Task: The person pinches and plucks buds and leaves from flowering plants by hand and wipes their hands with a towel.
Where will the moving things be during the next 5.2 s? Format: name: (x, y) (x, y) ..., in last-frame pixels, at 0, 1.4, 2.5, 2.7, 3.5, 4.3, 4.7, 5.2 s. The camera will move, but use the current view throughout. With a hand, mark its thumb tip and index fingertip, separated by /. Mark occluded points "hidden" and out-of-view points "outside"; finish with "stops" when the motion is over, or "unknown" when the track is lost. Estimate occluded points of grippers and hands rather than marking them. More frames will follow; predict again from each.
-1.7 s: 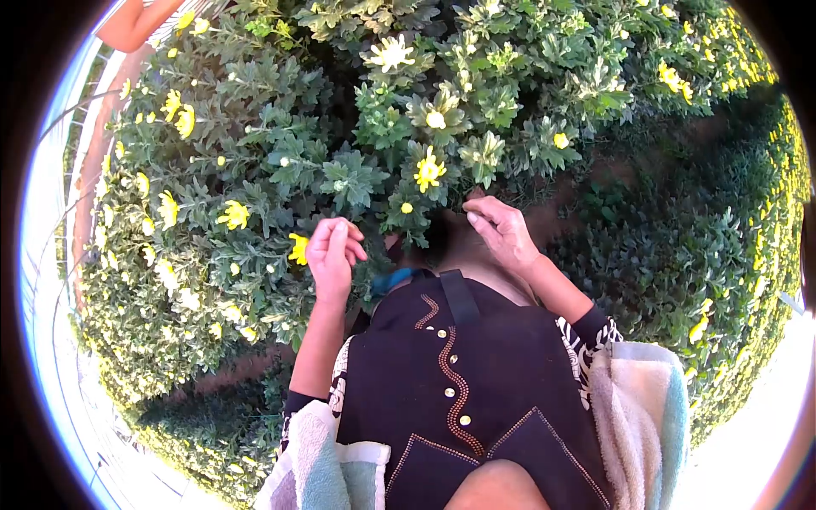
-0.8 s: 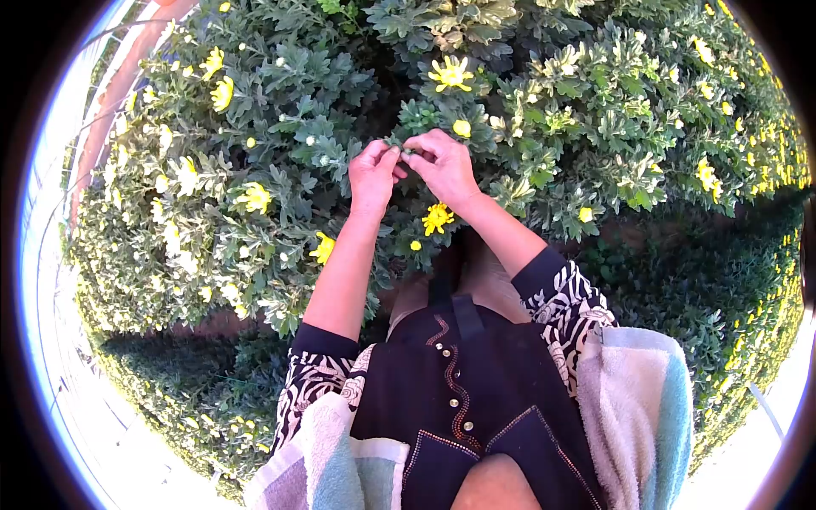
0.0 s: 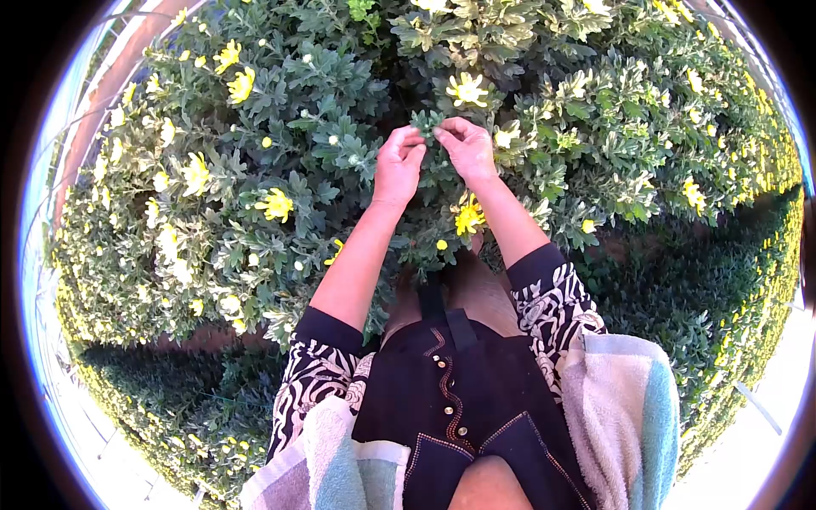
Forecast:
small green shoot with buds: hidden hidden hidden hidden (627, 123) (620, 119) (625, 151) hidden
left hand: (425, 145)/(420, 129) (422, 150)/(423, 144) (532, 171)/(534, 158) (557, 161)/(546, 138) (541, 164)/(534, 160) (611, 156)/(608, 140) (607, 148)/(606, 147) (617, 200)/(608, 185)
right hand: (436, 132)/(437, 126) (431, 159)/(433, 145) (577, 154)/(585, 132) (568, 143)/(569, 132) (595, 166)/(593, 160) (622, 131)/(623, 126) (622, 162)/(624, 148) (653, 128)/(640, 118)

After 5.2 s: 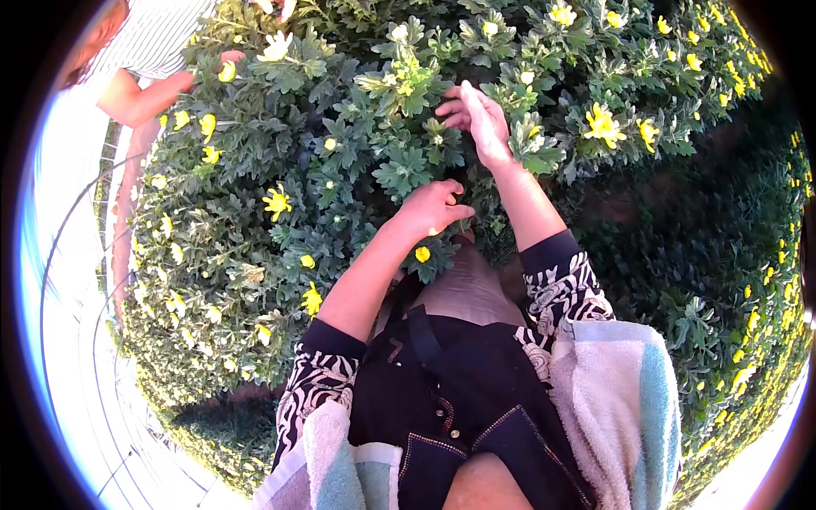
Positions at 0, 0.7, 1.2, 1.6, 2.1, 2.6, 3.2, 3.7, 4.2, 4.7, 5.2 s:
leafy green chrysanthemum sprig: (411, 79) (395, 100) (419, 102) (418, 201) hidden hidden hidden hidden hidden hidden hidden
left hand: (464, 207)/(455, 190) (391, 114)/(379, 98) (393, 116)/(385, 107) (347, 112)/(337, 94) (370, 141)/(367, 128) (374, 136)/(368, 120) (384, 143)/(381, 137) (397, 149)/(396, 143) (391, 144)/(390, 137) (398, 157)/(397, 159) (404, 159)/(402, 153)
right hand: (452, 95)/(442, 91) (397, 118)/(394, 107) (434, 93)/(432, 94) (423, 187)/(419, 174) (440, 184)/(440, 166) (429, 123)/(428, 110) (406, 127)/(407, 130) (400, 131)/(403, 129) (401, 153)/(398, 133) (408, 135)/(411, 131) (404, 146)/(408, 143)

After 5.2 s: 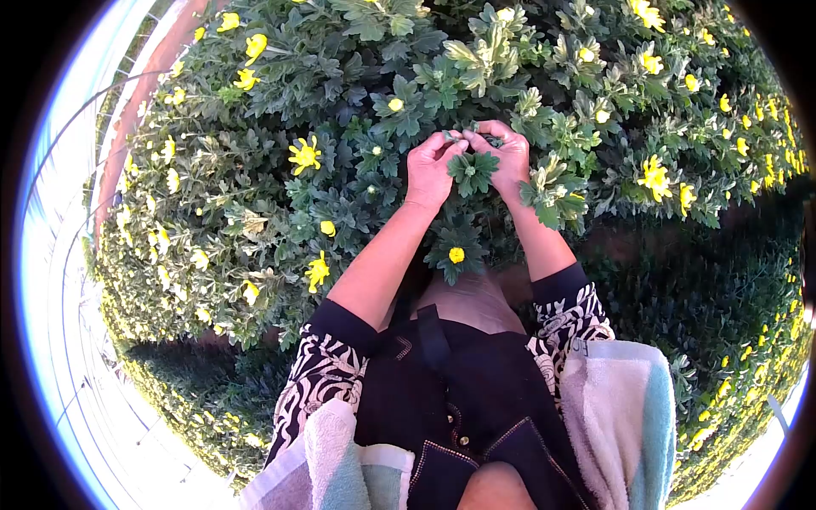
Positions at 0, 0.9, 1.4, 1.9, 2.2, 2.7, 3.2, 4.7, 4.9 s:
left hand: (464, 147)/(462, 140) (376, 298)/(375, 303) (354, 325)/(352, 312) (352, 306)/(353, 293) (358, 312)/(362, 304) (398, 274)/(397, 246) (389, 229)/(380, 209) (402, 234)/(403, 228) (396, 234)/(396, 223)
right hand: (468, 134)/(472, 132) (484, 304)/(487, 285) (428, 304)/(426, 289) (421, 286)/(423, 273) (463, 307)/(469, 296) (472, 240)/(467, 229) (404, 209)/(405, 194) (431, 217)/(436, 213) (480, 233)/(486, 229)

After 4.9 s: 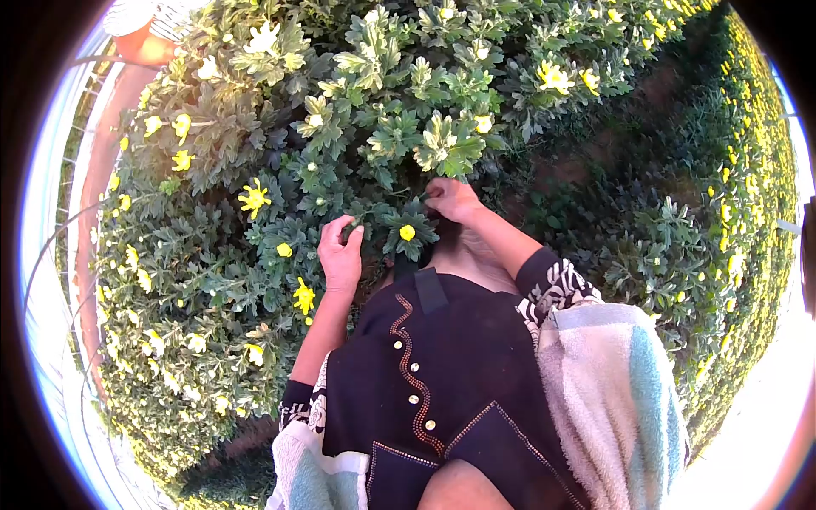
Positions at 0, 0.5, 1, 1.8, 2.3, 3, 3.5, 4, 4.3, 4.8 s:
small green side shoot: hidden (465, 87) (450, 85) (452, 103) (465, 99) (529, 152) hidden hidden hidden hidden
left hand: (357, 229)/(353, 220) (515, 167)/(522, 163) (451, 101)/(441, 87) (453, 111)/(448, 108) (391, 113)/(382, 134) (384, 129)/(392, 134) (420, 145)/(429, 159) (382, 254)/(402, 237) (368, 334)/(377, 319) (387, 324)/(393, 315)
right hand: (430, 199)/(434, 195) (479, 95)/(477, 78) (462, 88)/(463, 87) (460, 118)/(456, 109) (485, 104)/(489, 106) (521, 141)/(533, 143) (515, 93)/(510, 91) (299, 8)/outside outside (308, 1)/(312, 3)

